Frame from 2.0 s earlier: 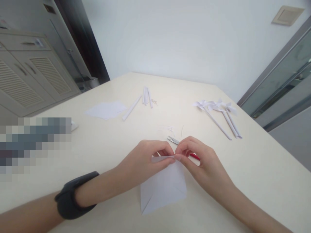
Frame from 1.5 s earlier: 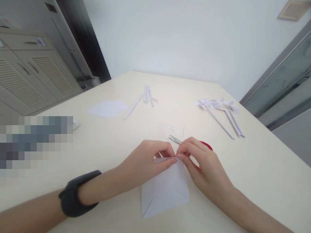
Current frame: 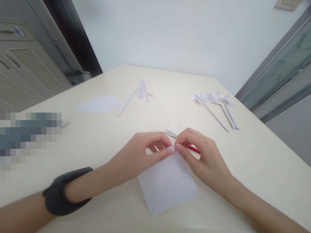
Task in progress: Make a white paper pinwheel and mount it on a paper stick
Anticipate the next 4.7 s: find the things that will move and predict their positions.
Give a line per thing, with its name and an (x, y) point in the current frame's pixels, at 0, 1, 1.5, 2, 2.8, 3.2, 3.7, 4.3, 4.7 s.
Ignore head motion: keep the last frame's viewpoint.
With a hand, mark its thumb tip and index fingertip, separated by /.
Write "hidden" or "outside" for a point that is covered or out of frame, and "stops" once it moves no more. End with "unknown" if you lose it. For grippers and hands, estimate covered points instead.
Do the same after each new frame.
white paper square with diagonal slits: (168, 179) (165, 177) (163, 178) (162, 173) (166, 175) (168, 195) (162, 195) (160, 181) (161, 181)
left hand: (174, 149)/(174, 155) (171, 150)/(170, 157) (170, 151)/(169, 159) (168, 149)/(169, 154) (170, 149)/(171, 154) (173, 157)/(171, 161) (174, 157)/(173, 159) (172, 151)/(166, 150) (169, 150)/(164, 151)
right hand: (179, 146)/(179, 153) (173, 150)/(175, 153) (177, 149)/(177, 155) (177, 149)/(177, 154) (179, 147)/(178, 152) (178, 159)/(176, 161) (181, 157)/(177, 159) (173, 157)/(176, 159) (172, 155)/(176, 159)

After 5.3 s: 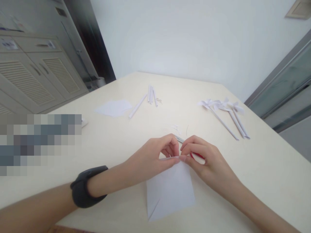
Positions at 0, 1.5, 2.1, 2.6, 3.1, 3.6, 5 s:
white paper square with diagonal slits: (170, 185) (166, 187) (165, 187) (165, 188) (169, 183) (171, 184) (179, 192)

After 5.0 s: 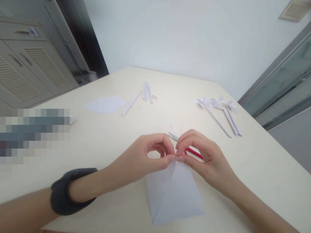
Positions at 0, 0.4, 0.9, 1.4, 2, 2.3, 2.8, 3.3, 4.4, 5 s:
white paper square with diagonal slits: (172, 190) (169, 188) (163, 178) (172, 191) (172, 191) (168, 186) (168, 183) (164, 181) (166, 182) (168, 184)
left hand: (174, 157)/(174, 160) (171, 155)/(174, 159) (174, 157)/(179, 156) (174, 154)/(177, 156) (174, 157)/(177, 161) (173, 158)/(178, 162) (173, 157)/(178, 161) (173, 156)/(178, 160) (171, 156)/(177, 159) (169, 151)/(175, 154)
right hand: (179, 155)/(180, 157) (179, 158)/(179, 159) (181, 156)/(181, 156) (179, 154)/(181, 157) (179, 158)/(182, 160) (181, 161)/(182, 160) (179, 161)/(181, 159) (180, 160)/(181, 160) (182, 160)/(182, 159) (188, 149)/(188, 151)

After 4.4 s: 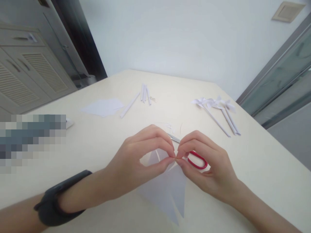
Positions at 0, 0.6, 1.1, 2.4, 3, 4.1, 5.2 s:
white paper square with diagonal slits: (164, 184) (167, 186) (167, 186) (158, 189) (162, 182) stops
red-handled scissors: (186, 147) (186, 147) (187, 145) (182, 149) (190, 137) (184, 144) (184, 144)
left hand: (169, 156)/(175, 160) (167, 152)/(173, 155) (166, 146)/(171, 150) (163, 146)/(165, 149) (163, 143)/(165, 146) (172, 150)/(171, 145) (174, 156)/(175, 153)
right hand: (180, 160)/(180, 159) (186, 149)/(187, 152) (193, 150)/(201, 152) (176, 155)/(189, 145) (181, 146)/(196, 141) (173, 153)/(173, 151) (176, 147)/(178, 155)

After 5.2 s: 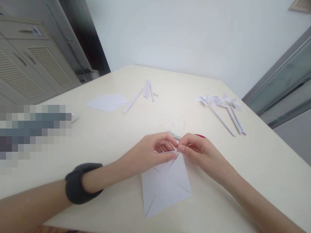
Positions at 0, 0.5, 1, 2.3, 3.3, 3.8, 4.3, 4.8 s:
white paper square with diagonal slits: (165, 181) (166, 159) (173, 163) (178, 176) (179, 177) (175, 178) (173, 178) (173, 172)
left hand: (177, 154)/(178, 151) (172, 137)/(170, 134) (173, 145)/(174, 142) (177, 150)/(181, 155) (179, 149)/(178, 154) (178, 150)/(178, 158) (178, 154)/(177, 161) (175, 152)/(177, 158)
right hand: (179, 146)/(181, 154) (187, 146)/(188, 151) (189, 144)/(189, 149) (185, 148)/(180, 148) (188, 148)/(179, 147) (184, 149)/(179, 150) (180, 152)/(180, 155) (183, 152)/(181, 155)

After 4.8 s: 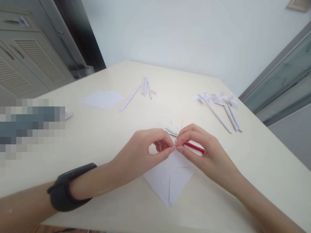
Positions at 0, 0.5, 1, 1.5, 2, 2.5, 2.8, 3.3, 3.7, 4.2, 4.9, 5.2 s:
white paper square with diagonal slits: (171, 168) (168, 171) (169, 168) (178, 202) (169, 201) (167, 201) (168, 203) (166, 200) (167, 196) (171, 195) (169, 188) (169, 191)
left hand: (173, 148)/(175, 154) (169, 148)/(174, 152) (169, 148)/(171, 153) (181, 164)/(177, 165) (179, 163)/(181, 164) (178, 162)/(177, 164) (177, 161)/(180, 163) (177, 158)/(176, 160) (174, 156)/(176, 159) (174, 154)/(177, 157) stops
right hand: (180, 148)/(178, 151) (182, 150)/(183, 153) (181, 150)/(182, 153) (185, 159)/(185, 161) (186, 163)/(182, 170) (188, 160)/(182, 167) (187, 160)/(179, 164) (189, 158)/(178, 161) (188, 156)/(179, 155) (186, 153)/(180, 153) stops

